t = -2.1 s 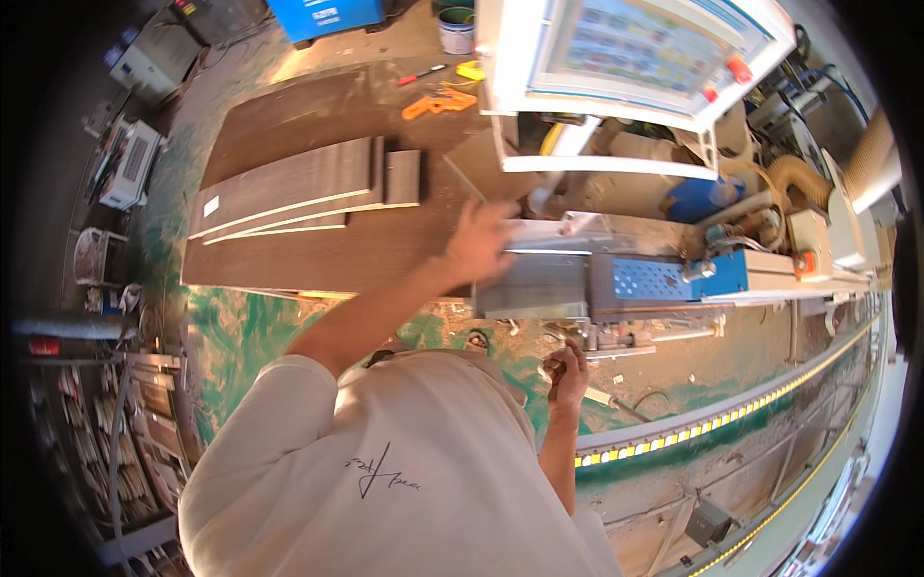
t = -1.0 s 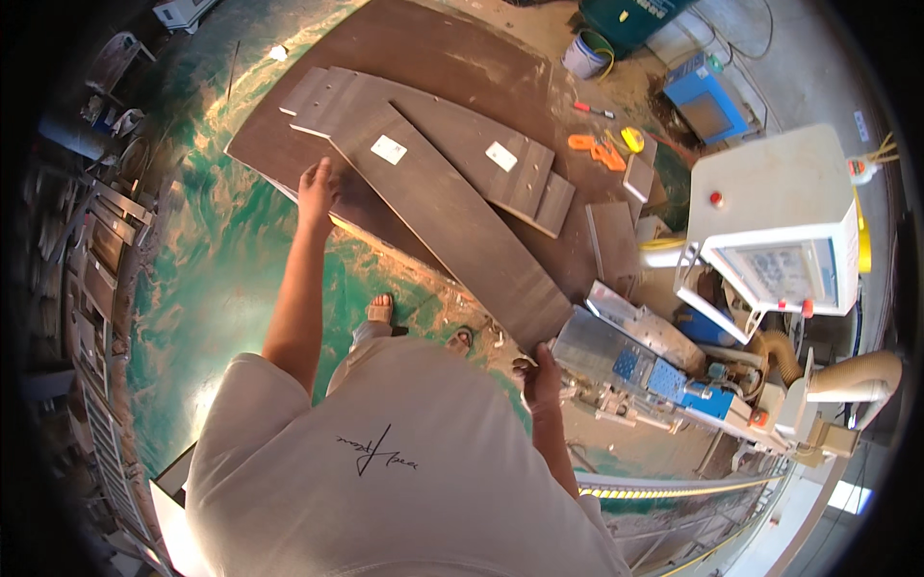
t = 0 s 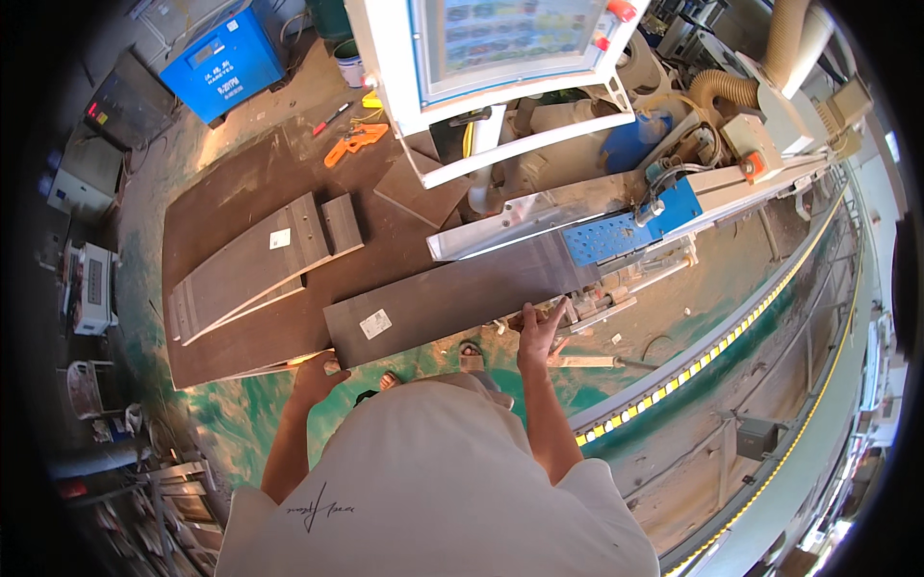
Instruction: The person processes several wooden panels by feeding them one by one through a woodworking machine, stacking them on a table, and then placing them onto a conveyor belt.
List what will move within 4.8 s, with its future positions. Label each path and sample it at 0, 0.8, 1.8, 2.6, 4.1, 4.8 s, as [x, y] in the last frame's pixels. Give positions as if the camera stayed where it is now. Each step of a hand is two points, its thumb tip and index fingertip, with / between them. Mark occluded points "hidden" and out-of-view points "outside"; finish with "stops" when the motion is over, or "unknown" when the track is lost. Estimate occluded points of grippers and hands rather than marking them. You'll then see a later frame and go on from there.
long dark brown panel with white label: [455, 294] [508, 282] [589, 256] hidden hidden hidden
wide brown panel with drilled ends: [248, 268] [248, 268] [248, 268] [231, 318] [405, 325] [532, 280]
left hand: [346, 374]/[335, 355] [370, 364]/[368, 324] [428, 263]/[421, 223] [329, 296]/[307, 261] [339, 400]/[319, 365] [412, 370]/[416, 330]
right hand: [528, 306]/[563, 296] [555, 295]/[586, 286] [543, 329]/[539, 321] [361, 326]/[362, 325] [554, 336]/[567, 331] [582, 305]/[608, 296]

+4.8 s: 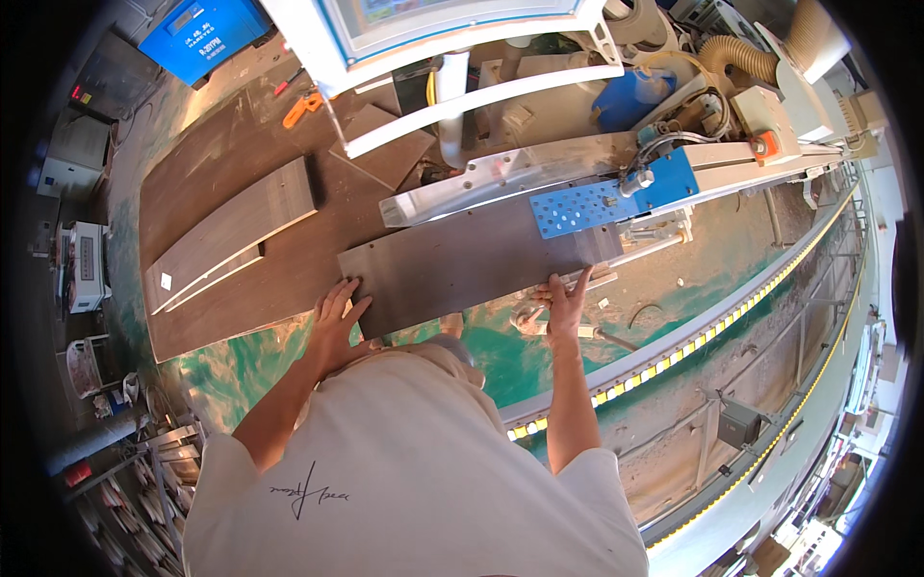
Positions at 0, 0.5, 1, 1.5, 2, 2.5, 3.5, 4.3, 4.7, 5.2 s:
wide brown panel with drilled ends: [476, 260] [528, 257] [525, 262] [525, 262] [525, 262] [525, 262] [525, 262] hidden hidden hidden
long narrow brown panel with holes: [228, 231] [228, 231] [219, 239] [212, 284] [344, 274] [402, 266] [443, 256] [506, 239] [490, 246] [490, 246]
left hand: [367, 342]/[370, 300] [443, 318]/[452, 271] [285, 199]/[263, 173] [268, 284]/[249, 261] [230, 321]/[237, 317] [274, 319]/[281, 314] [289, 345]/[282, 308] [368, 317]/[375, 272] [358, 258]/[356, 217] [291, 256]/[272, 231]
right hand: [555, 277]/[587, 268] [623, 260]/[632, 253] [440, 330]/[436, 323] [325, 326]/[329, 322] [521, 302]/[519, 298] [524, 273]/[559, 267] [525, 263]/[562, 255] [611, 236]/[626, 238] [484, 309]/[472, 305] [340, 332]/[345, 331]

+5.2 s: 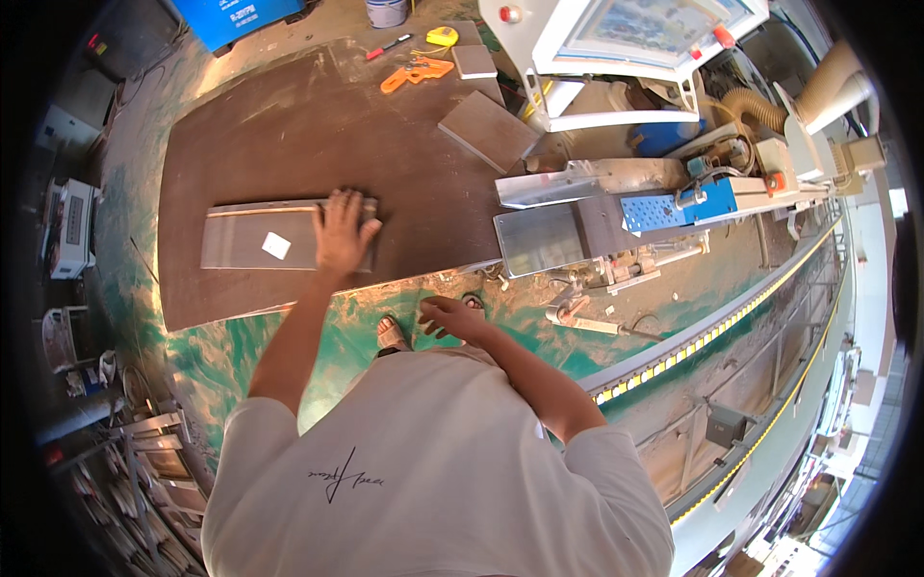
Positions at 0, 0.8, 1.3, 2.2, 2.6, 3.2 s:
short brown panel with light groove: [286, 237] [362, 255] [498, 260] [525, 244] [544, 239] [608, 231]
left hand: [376, 222]/[355, 193] [267, 309]/[267, 306] [415, 323]/[408, 311] [452, 298]/[462, 263] [475, 289]/[487, 256] [554, 267]/[572, 235]
right hand: [425, 305]/[421, 307] [461, 280]/[453, 285] [586, 284]/[588, 280] [581, 263]/[603, 258] [598, 257]/[618, 253] [649, 240]/[661, 241]

